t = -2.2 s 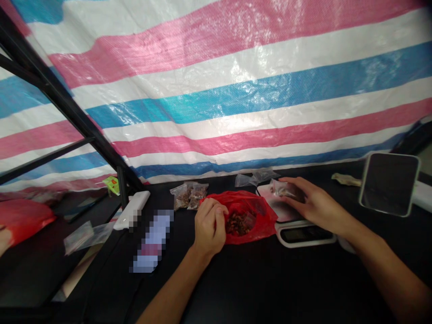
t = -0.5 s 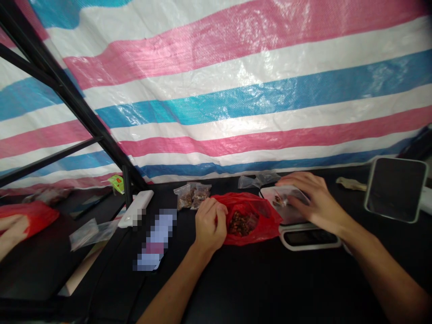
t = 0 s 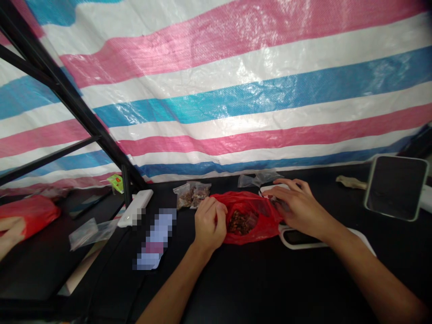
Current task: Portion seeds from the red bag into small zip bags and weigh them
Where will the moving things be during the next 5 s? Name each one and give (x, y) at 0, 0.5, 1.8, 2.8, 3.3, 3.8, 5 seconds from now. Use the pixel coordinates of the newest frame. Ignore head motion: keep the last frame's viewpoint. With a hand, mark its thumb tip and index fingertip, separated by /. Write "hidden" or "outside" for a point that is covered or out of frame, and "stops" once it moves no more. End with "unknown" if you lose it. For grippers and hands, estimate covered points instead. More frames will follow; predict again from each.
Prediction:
small clear zip bag: (278, 194) (290, 194) (266, 204) (263, 207) (285, 197) (292, 202) (262, 188)
left hand: (219, 206)/(227, 216) (219, 205)/(226, 215) (219, 205)/(225, 215) (226, 208)/(231, 217) (230, 209)/(234, 217) (227, 208)/(231, 217) (240, 216)/(240, 202)
right hand: (277, 201)/(262, 194) (280, 190)/(272, 184) (265, 209)/(257, 198) (265, 209)/(252, 200) (286, 200)/(272, 184) (302, 193)/(287, 178) (261, 204)/(265, 178)

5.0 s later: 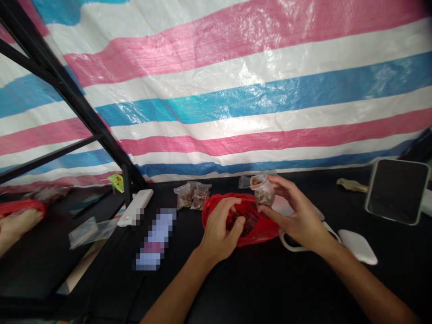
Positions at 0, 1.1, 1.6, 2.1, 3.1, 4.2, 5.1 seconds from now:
small clear zip bag: (263, 190) (243, 219) (246, 219) (248, 223) (198, 189) stops
small clear zip bag: (245, 182) (245, 182) (245, 182) (245, 182) (245, 182) (246, 183) (198, 195)
left hand: (241, 218)/(240, 203) (233, 212)/(235, 214) (237, 215)/(239, 214) (241, 219)/(244, 217) (190, 187)/(189, 186) (204, 199)/(210, 197) (200, 194)/(194, 184)
right hand: (262, 206)/(266, 180) (255, 211)/(254, 204) (253, 211)/(253, 200) (251, 215)/(250, 201) (259, 211)/(253, 204) (253, 185)/(251, 190) (251, 222)/(251, 215)

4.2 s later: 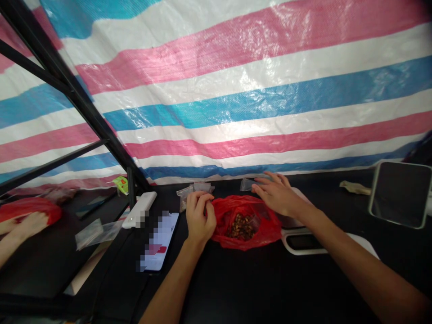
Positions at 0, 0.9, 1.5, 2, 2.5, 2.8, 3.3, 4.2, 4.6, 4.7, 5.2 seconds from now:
small clear zip bag: (248, 184) (201, 197) (224, 208) (221, 208) (225, 213) (225, 213) (221, 209) (213, 201) (229, 210) stops
small clear plastic scoop cup: (256, 222) (253, 216) (259, 219) (257, 219) (258, 215) (254, 218) (250, 218) (252, 212) (249, 200) (246, 201) (236, 209)
left hand: (207, 200)/(213, 198) (203, 195)/(197, 186) (237, 222)/(225, 202) (237, 217)/(224, 196) (239, 223)/(229, 196) (236, 223)/(231, 196) (238, 215)/(228, 198) (227, 203)/(210, 184) (232, 212)/(229, 197) (236, 215)/(233, 202) (244, 214)/(236, 203)
right hand: (255, 187)/(254, 192) (253, 223)/(254, 216) (264, 224)/(254, 220) (264, 222)/(250, 216) (268, 220)/(249, 216) (260, 222)/(245, 216) (254, 224)/(247, 220) (253, 214)/(250, 210) (251, 206)/(248, 199) (250, 207)/(244, 198) (244, 210)/(230, 205)

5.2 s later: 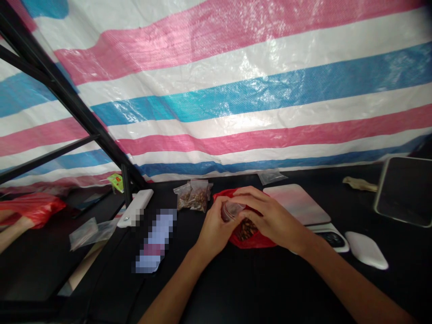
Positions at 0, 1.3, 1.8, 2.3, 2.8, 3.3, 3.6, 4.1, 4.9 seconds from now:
small clear zip bag: (228, 212) (242, 235) (228, 221) (219, 209) (216, 208) (219, 210) (218, 206) (230, 214) (222, 214)
red plastic bag of seeds: (248, 222) (244, 216) (245, 208) (244, 209) (245, 209) (244, 213) stops
small clear plastic scoop cup: (234, 209) (256, 209) (256, 210) (251, 211) (251, 208) (244, 210) (243, 205) (234, 207) (245, 208)
left hand: (243, 213)/(235, 201) (249, 250)/(250, 231) (230, 213)/(234, 213) (231, 212)/(220, 204) (231, 214)/(218, 200) (235, 212)/(221, 199) (222, 205)/(218, 194) (239, 213)/(234, 205) (235, 215)/(221, 205)
right hand: (242, 209)/(228, 205) (262, 207)/(253, 208) (262, 212)/(251, 208) (257, 215)/(253, 210) (255, 213)/(252, 208) (248, 217)/(242, 210) (248, 210)/(241, 201) (247, 210)/(224, 201) (254, 212)/(245, 208)

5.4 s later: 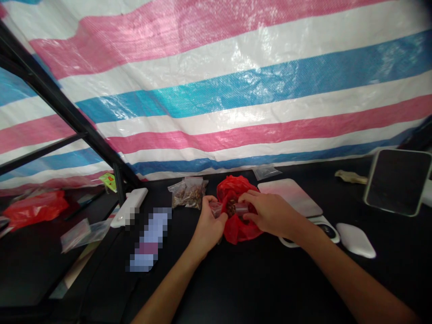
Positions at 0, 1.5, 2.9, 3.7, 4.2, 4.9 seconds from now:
small clear plastic scoop cup: (240, 209) (230, 193) (243, 206) (236, 195) (224, 201) hidden
left hand: (226, 214)/(217, 202) (232, 206)/(224, 198) (225, 216)/(218, 203) (222, 200)/(214, 198) (232, 207)/(223, 197) (225, 210)/(212, 191)
right hand: (248, 213)/(243, 207) (239, 196)/(228, 190) (250, 209)/(240, 203) (242, 201)/(233, 192) (239, 204)/(221, 196) (227, 213)/(225, 213)

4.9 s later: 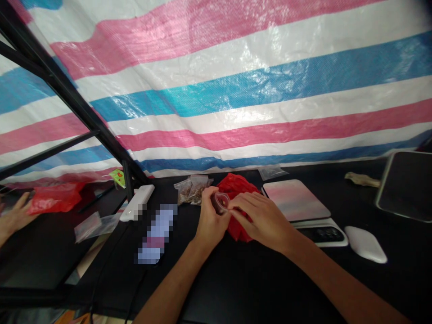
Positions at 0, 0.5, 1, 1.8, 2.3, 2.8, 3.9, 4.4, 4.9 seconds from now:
small clear zip bag: (221, 203) (235, 194) (288, 192) (303, 197) (303, 197) (303, 197) (266, 196) (260, 206) (248, 199)
red plastic bag of seeds: (241, 209) (241, 209) (254, 216) (247, 226) stops
left hand: (230, 209)/(218, 190) (240, 210)/(233, 200) (253, 233)/(256, 230) (234, 212)/(238, 217) (228, 206)/(232, 210) (228, 206)/(231, 211) (223, 203)/(227, 208) (223, 203)/(226, 208) (248, 220)/(242, 195)
right hand: (233, 211)/(230, 212) (253, 185)/(249, 181) (284, 183)/(274, 175) (262, 198)/(252, 192) (256, 193)/(246, 189) (291, 178)/(275, 172) (263, 204)/(248, 189) (259, 212)/(242, 196) (244, 202)/(245, 185)

